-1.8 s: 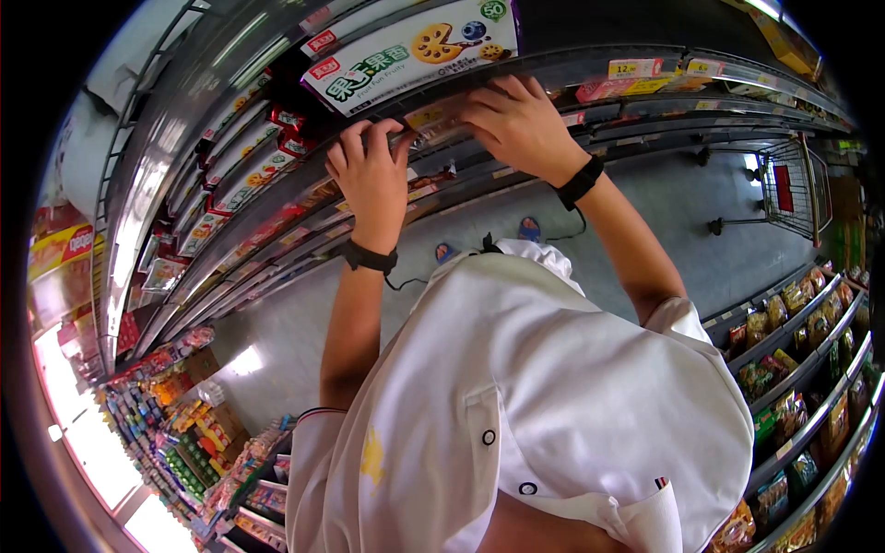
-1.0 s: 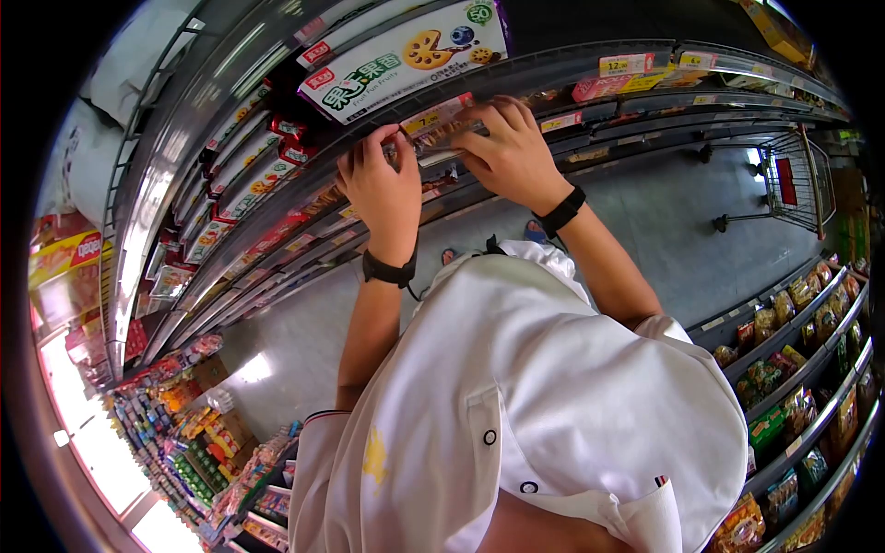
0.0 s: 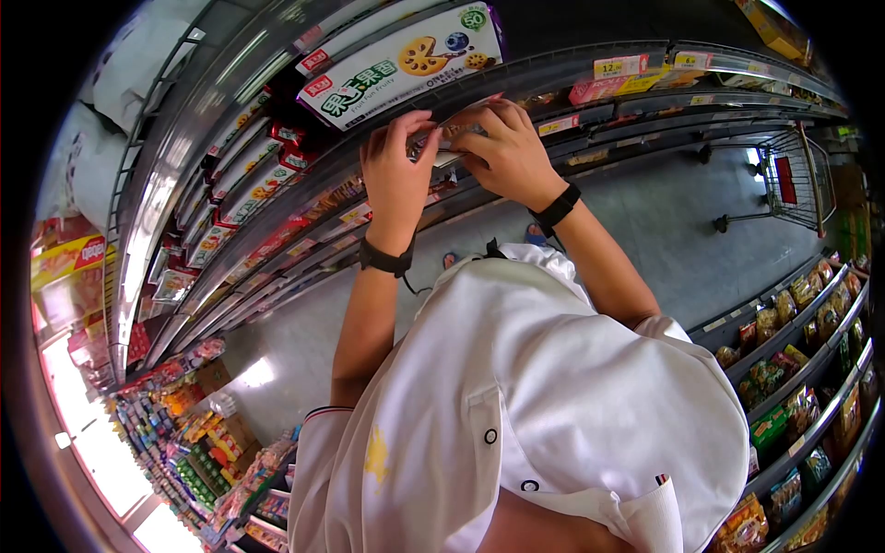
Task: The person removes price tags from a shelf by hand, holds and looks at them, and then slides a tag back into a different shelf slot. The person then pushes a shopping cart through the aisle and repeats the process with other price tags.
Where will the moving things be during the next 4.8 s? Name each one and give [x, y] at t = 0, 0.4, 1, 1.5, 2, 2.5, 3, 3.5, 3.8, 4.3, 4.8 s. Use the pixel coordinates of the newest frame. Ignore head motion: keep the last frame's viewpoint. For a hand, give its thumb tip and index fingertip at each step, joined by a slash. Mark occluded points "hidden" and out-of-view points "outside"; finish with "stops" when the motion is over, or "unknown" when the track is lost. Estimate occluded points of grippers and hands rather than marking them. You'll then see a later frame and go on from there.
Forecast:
7.00 price tag: [454, 113] [374, 149] [428, 189] [433, 162] [434, 169] [426, 170] [417, 172] hidden hidden hidden hidden
6.00 price tag: hidden [457, 124] [430, 130] [430, 129] [443, 152] [441, 155] [433, 157] [417, 154] [421, 157] stops
4.00 price tag: hidden hidden [464, 91] [464, 87] [452, 117] [443, 123] [443, 132] [466, 82] [453, 91] [434, 128] [429, 124]
4.00 price tag: hidden hidden [442, 158] [447, 162] [431, 164] [421, 167] [412, 171] hidden hidden hidden hidden
left hand: [438, 131]/[430, 126] [348, 165]/[344, 161] [401, 191]/[401, 172] [433, 178]/[427, 146] [418, 159]/[421, 148] [416, 162]/[410, 146] [414, 167]/[416, 160] [406, 162]/[403, 154] stops
right hand: [471, 154]/[462, 147] [464, 136]/[461, 126] [454, 110]/[452, 105] [454, 112]/[451, 101] [453, 142]/[456, 117] [447, 149]/[444, 110] [452, 137]/[452, 113] [466, 91]/[472, 75] [462, 96]/[462, 81] [463, 121]/[431, 112] [464, 129]/[427, 118]

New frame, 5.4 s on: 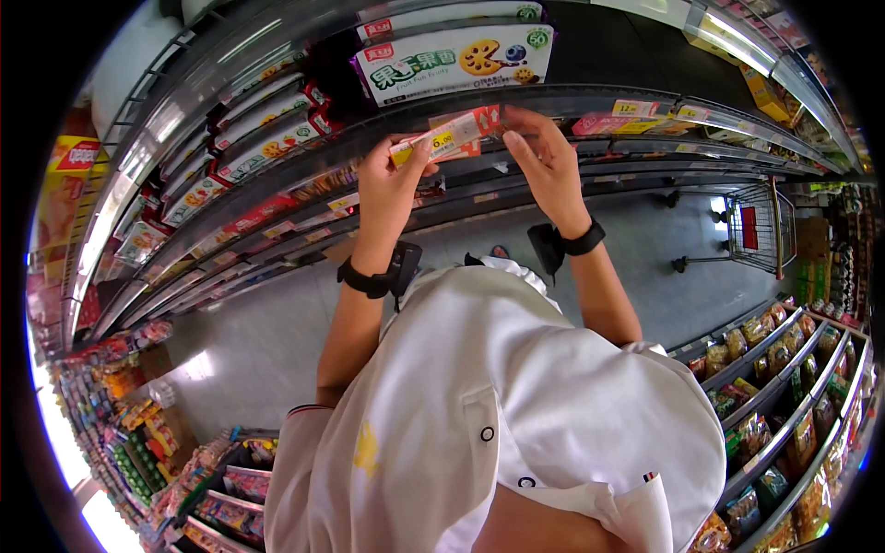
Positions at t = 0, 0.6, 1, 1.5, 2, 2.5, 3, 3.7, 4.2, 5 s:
7.00 price tag: [431, 152] [456, 175] [465, 175] [473, 186] [514, 193] [557, 204] [458, 303] [296, 352] [280, 225] [278, 208]
6.00 price tag: [462, 131] [481, 153] [499, 148] [522, 147] [572, 155] [575, 168] [472, 273] [332, 332] [303, 208] [289, 190]
4.00 price tag: [423, 148] [443, 168] [449, 163] [464, 164] [512, 165] [548, 173] [438, 279] [314, 340] [309, 203] [300, 183]
left hand: [431, 144]/[428, 143] [424, 170]/[432, 154] [423, 166]/[426, 159] [437, 168]/[432, 162] [488, 165]/[481, 156] [547, 186]/[540, 172] [452, 293]/[442, 272] [287, 353]/[285, 345] [273, 225]/[270, 222] [266, 215]/[265, 210]
right hand: [503, 140]/[503, 114] [507, 158]/[509, 141] [521, 154]/[523, 142] [543, 155]/[545, 146] [591, 165]/[591, 158] [587, 175]/[585, 167] [487, 285]/[486, 261] [367, 321]/[362, 316] [334, 198]/[324, 191] [326, 186]/[314, 181]

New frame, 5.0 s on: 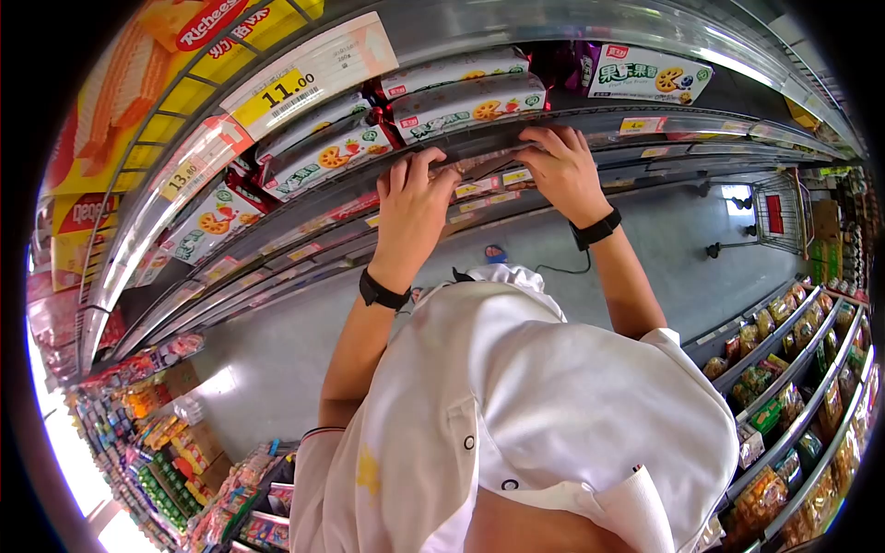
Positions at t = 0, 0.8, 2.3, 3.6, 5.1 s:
7.00 price tag: [470, 180] [473, 196] hidden hidden [437, 236]
6.00 price tag: [487, 162] [479, 181] [478, 194] hidden [428, 198]
4.00 price tag: [498, 156] hidden [467, 140] [467, 153] [472, 153]
left hand: [451, 187]/[451, 181] [452, 208]/[451, 209] [454, 210]/[458, 201] [460, 218]/[457, 213] [405, 217]/[404, 214]

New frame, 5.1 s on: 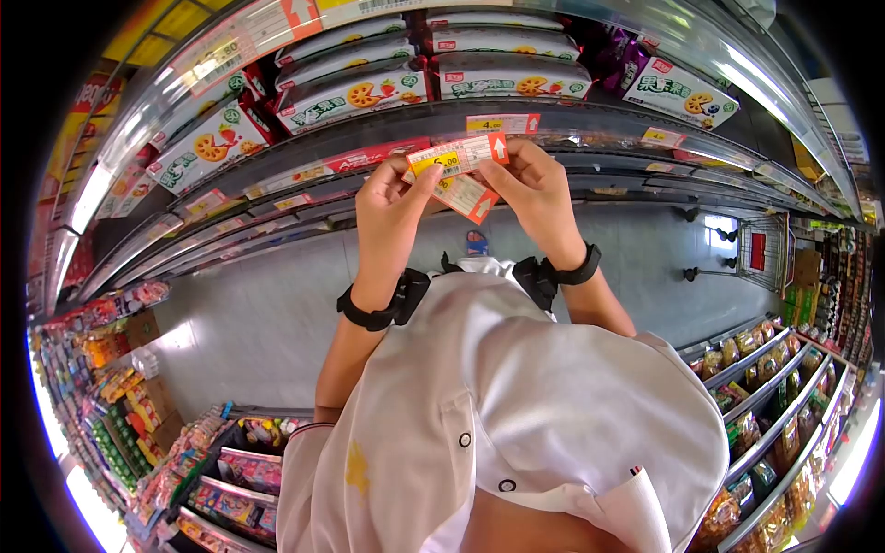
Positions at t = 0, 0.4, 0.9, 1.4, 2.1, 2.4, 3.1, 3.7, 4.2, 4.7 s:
7.00 price tag: [462, 195] [431, 183] [399, 171] [393, 172] [400, 169] [389, 168] [311, 198] [254, 244] [225, 287] [213, 306]
6.00 price tag: [460, 155] [451, 149] [457, 139] [449, 147] [422, 163] [411, 162] [357, 153] [269, 232] [225, 282] [213, 300]
left hand: [433, 169]/[430, 167] [386, 168]/[402, 169] [352, 168]/[362, 176] [346, 172]/[354, 175] [365, 172]/[376, 168] [368, 185]/[370, 178] [299, 215]/[304, 207] [245, 253]/[254, 237] [219, 292]/[222, 290] [209, 313]/[209, 310]
right hand: [485, 164]/[482, 154] [475, 152]/[473, 155] [481, 144]/[479, 152] [473, 150]/[471, 156] [445, 159]/[440, 164] [436, 162]/[431, 166] [384, 152]/[374, 167] [286, 224]/[295, 221] [117, 499]/[98, 471] unknown

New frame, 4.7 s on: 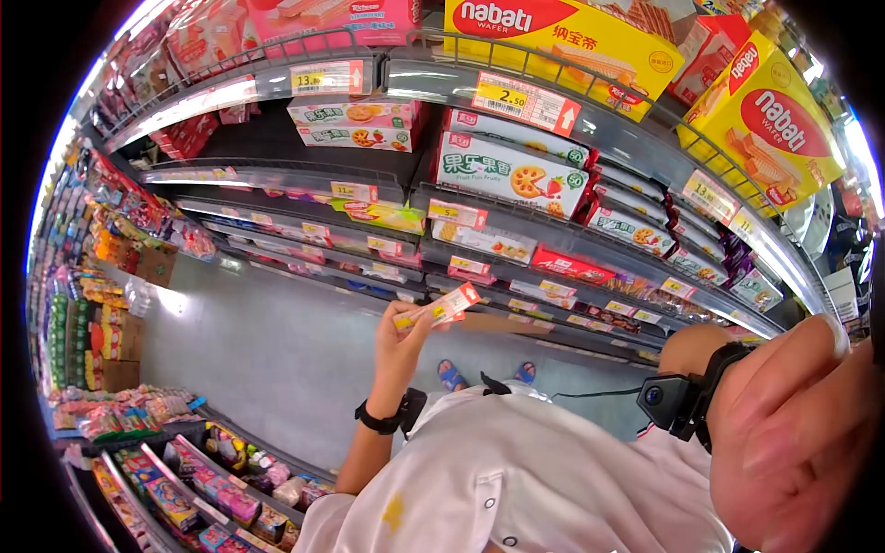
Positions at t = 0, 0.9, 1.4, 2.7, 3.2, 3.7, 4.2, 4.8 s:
7.00 price tag: [437, 311] hidden hidden outside outside outside [363, 529] [292, 505]
6.00 price tag: [441, 306] hidden hidden outside outside outside [371, 533] [295, 505]

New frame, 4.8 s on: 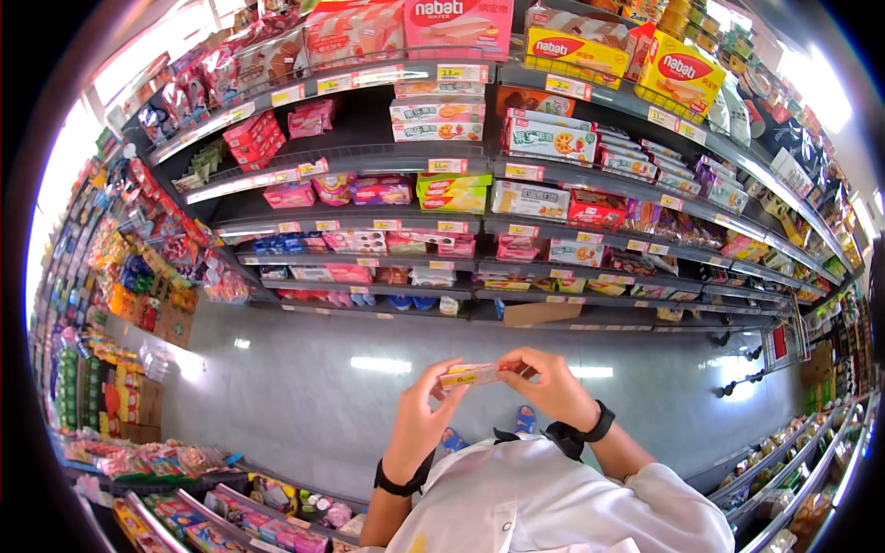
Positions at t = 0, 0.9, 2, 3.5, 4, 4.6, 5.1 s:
7.00 price tag: [470, 375] [453, 343] [587, 187] [565, 192] stops
6.00 price tag: [474, 373] [453, 343] [567, 203] [564, 197] [568, 199] stops
left hand: [463, 388]/[459, 365] [454, 348]/[451, 341] [562, 200]/[555, 197] [554, 194]/[544, 186] [554, 192]/[550, 193] stops
right hand: [503, 377]/[500, 365] [484, 343]/[480, 336] [595, 198]/[593, 191] [587, 198]/[578, 192] [588, 203]/[586, 195] stops

